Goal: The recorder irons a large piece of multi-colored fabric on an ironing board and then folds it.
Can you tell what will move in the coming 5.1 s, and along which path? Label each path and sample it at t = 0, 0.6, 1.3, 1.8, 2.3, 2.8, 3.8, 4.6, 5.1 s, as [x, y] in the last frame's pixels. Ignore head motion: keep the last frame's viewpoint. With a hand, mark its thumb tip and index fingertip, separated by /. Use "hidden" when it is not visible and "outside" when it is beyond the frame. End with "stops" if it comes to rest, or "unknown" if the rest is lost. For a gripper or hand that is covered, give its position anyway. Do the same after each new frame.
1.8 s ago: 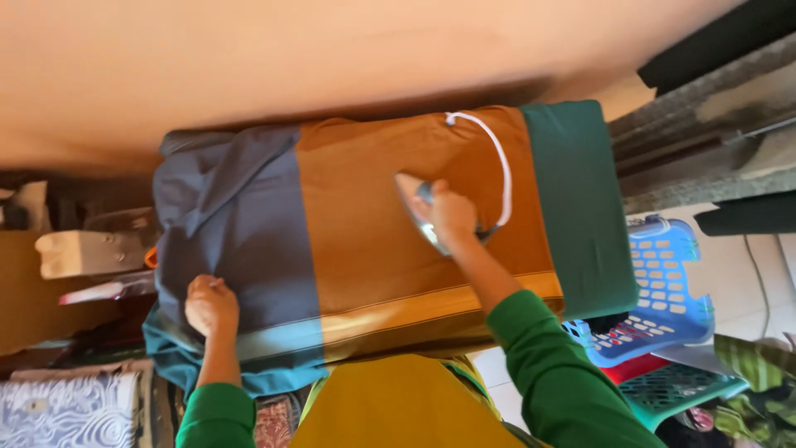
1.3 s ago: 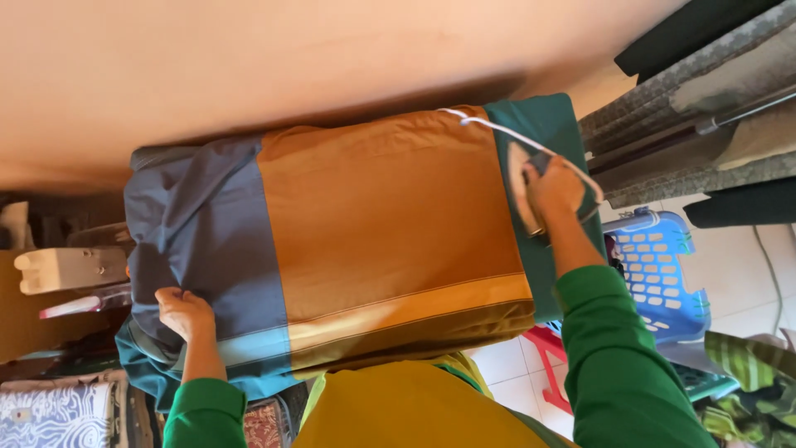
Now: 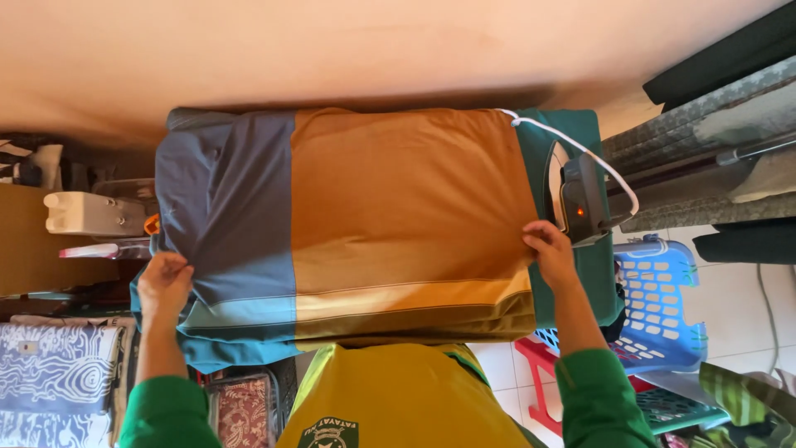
clothes iron with white cord: [577, 194] [577, 194] [577, 194] [546, 205] [482, 229] [471, 240] [401, 265] [336, 247] [258, 205]
orange, gray and teal striped fabric: [346, 230] [332, 226] [331, 232] [328, 240] stops
left hand: [190, 268]/[182, 261] [181, 338]/[188, 335] [244, 297]/[239, 295] [434, 291]/[438, 255] [409, 284]/[399, 248] [376, 270]/[359, 241] [308, 272]/[287, 247] [253, 288]/[234, 265] [227, 297]/[211, 280]
right hand: [526, 239]/[528, 229] [531, 318]/[529, 308] [554, 243]/[561, 240] [540, 187]/[565, 190] [470, 230]/[492, 226] [454, 247]/[470, 237] [381, 290]/[387, 269] [314, 264]/[333, 242] [240, 222]/[273, 201]

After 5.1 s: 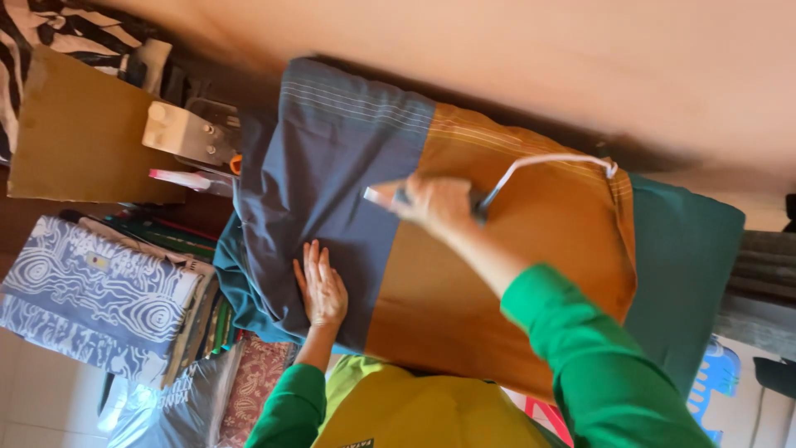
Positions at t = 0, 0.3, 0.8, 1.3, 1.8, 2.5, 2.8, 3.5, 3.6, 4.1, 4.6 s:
clothes iron with white cord: [417, 199] [413, 167] [428, 251] [388, 205] [455, 206] [448, 279] [518, 200] [520, 270] [535, 249] [634, 220] [585, 193]
left hand: [333, 270]/[323, 247] [330, 269]/[321, 246] [337, 268]/[313, 246] [334, 271]/[308, 246] [337, 266]/[312, 243] [341, 266]/[316, 243] [346, 267]/[321, 244] [439, 230]/[428, 199] stops
right hand: [385, 206]/[423, 195] [391, 154]/[418, 146] [398, 264]/[420, 243] [368, 211]/[390, 188] [427, 206]/[462, 195] [417, 292]/[437, 266] [508, 184]/[533, 186] [500, 266]/[524, 257] [521, 239]/[539, 235] [633, 201]/[660, 205] [568, 192]/[594, 185]

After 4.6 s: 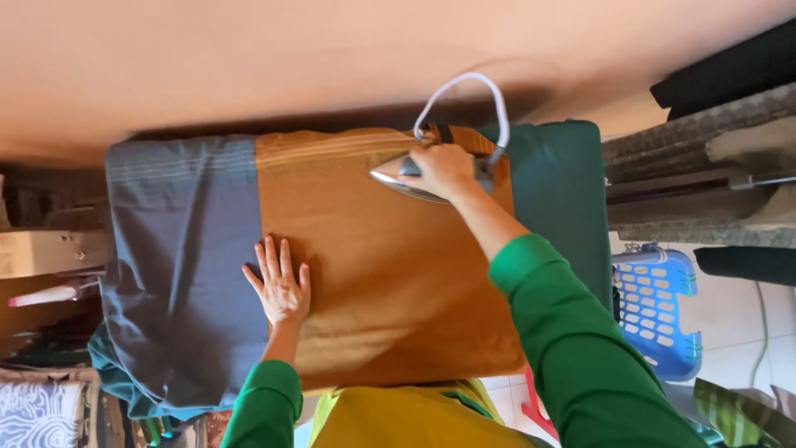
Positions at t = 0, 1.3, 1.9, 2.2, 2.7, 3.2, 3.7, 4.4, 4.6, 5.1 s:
clothes iron with white cord: [425, 174] [493, 189] [511, 205] [502, 173] [456, 293] [407, 187] [324, 312] [374, 239] [462, 221] [563, 201]
left hand: [304, 265]/[282, 240] [320, 286]/[292, 268] [319, 285]/[291, 269] [321, 286]/[292, 270] [317, 290]/[287, 273] [309, 298]/[282, 280] [214, 322]/[181, 313] [174, 297]/[158, 290] [171, 298]/[163, 295] [159, 300]/[156, 299]
right hand: [401, 182]/[426, 165] [475, 202]/[496, 183] [495, 214]/[519, 199] [481, 183]/[507, 165] [437, 318]/[451, 303] [377, 179]/[402, 166] [299, 342]/[308, 319] [356, 229]/[381, 222] [455, 207]/[480, 205] [561, 178]/[590, 179]

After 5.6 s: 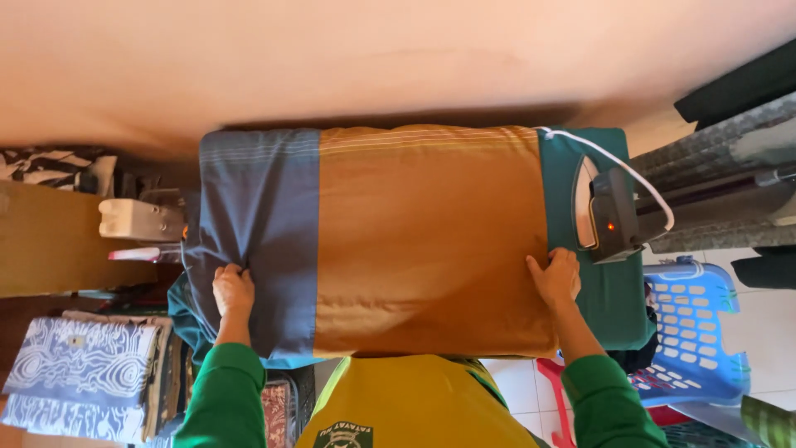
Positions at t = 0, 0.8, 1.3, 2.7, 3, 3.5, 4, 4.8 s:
clothes iron with white cord: [603, 212] [603, 212] [603, 212] [515, 181] [521, 273] [484, 167] [484, 265] [409, 183]
orange, gray and teal striped fabric: [373, 243] [361, 255] [351, 267] stops
left hand: [245, 270]/[240, 267] [207, 326]/[205, 327] [214, 353]/[198, 340] [437, 273]/[430, 239] [428, 268]/[417, 238] [421, 266]/[409, 238] [380, 263]/[362, 238] [358, 263]/[341, 237]
right hand: [529, 259]/[550, 254] [555, 314]/[549, 305] [551, 317]/[569, 320] [507, 165]/[530, 164] [502, 275]/[522, 269] [466, 158]/[489, 153] [463, 278]/[478, 268] [390, 173]/[414, 167]

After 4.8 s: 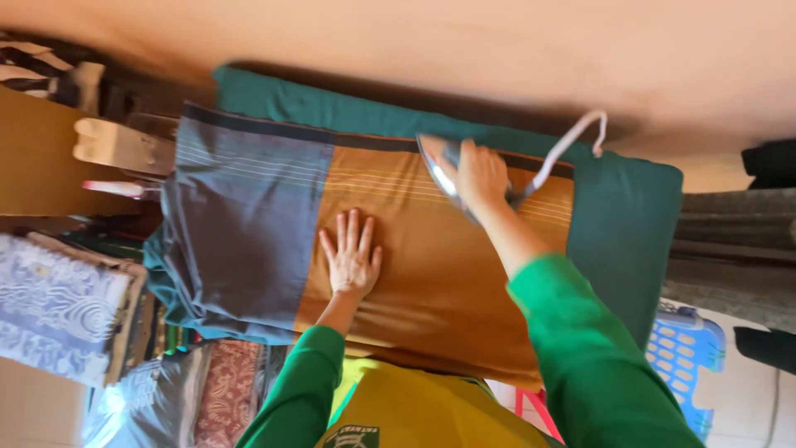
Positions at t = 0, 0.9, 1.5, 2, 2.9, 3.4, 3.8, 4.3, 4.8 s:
clothes iron with white cord: [458, 177] [397, 163] [375, 251] [330, 192] [312, 174] [365, 209] [378, 127] [416, 269] [440, 169]
left hand: [377, 246]/[365, 214] [301, 163]/[292, 135] [296, 149]/[291, 126] [263, 139]/[270, 119] [219, 147]/[215, 118] [339, 242]/[320, 204] [341, 247]/[328, 209] [370, 213]/[353, 178] [375, 217]/[362, 181]
right hand: [439, 159]/[466, 159] [365, 173]/[396, 154] [345, 263]/[367, 245] [301, 202]/[321, 188] [277, 179]/[299, 163] [330, 202]/[350, 190] [353, 108]/[383, 106] [386, 267]/[414, 265] [422, 155]/[452, 150]

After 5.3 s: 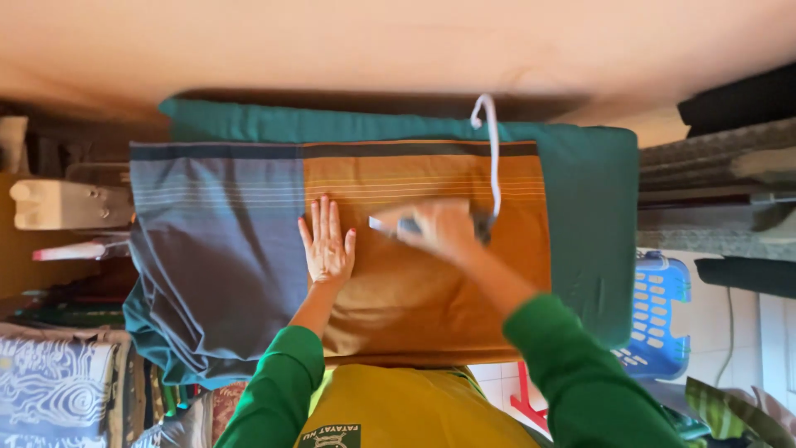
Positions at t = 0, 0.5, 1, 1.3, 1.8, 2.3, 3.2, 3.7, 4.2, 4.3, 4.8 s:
clothes iron with white cord: [423, 223] [473, 223] [484, 154] [495, 246] [514, 206] [508, 164] [300, 216] [318, 183] [469, 179] [491, 175] [572, 167]
left hand: [356, 231]/[335, 201] [399, 237]/[386, 205] [397, 236]/[385, 204] [400, 235]/[387, 204] [413, 239]/[399, 205] [414, 241]/[396, 208] [247, 239]/[216, 221] [254, 236]/[224, 217] [262, 235]/[230, 218] [265, 237]/[233, 220] [293, 255]/[262, 241]
right hand: [399, 235]/[418, 219] [455, 218]/[481, 211] [467, 154]/[493, 141] [473, 263]/[485, 242] [504, 204]/[526, 199] [501, 172]/[516, 156] [270, 228]/[293, 208] [294, 175]/[319, 170] [455, 160]/[479, 161] [477, 158]/[501, 157] [567, 143]/[590, 149]

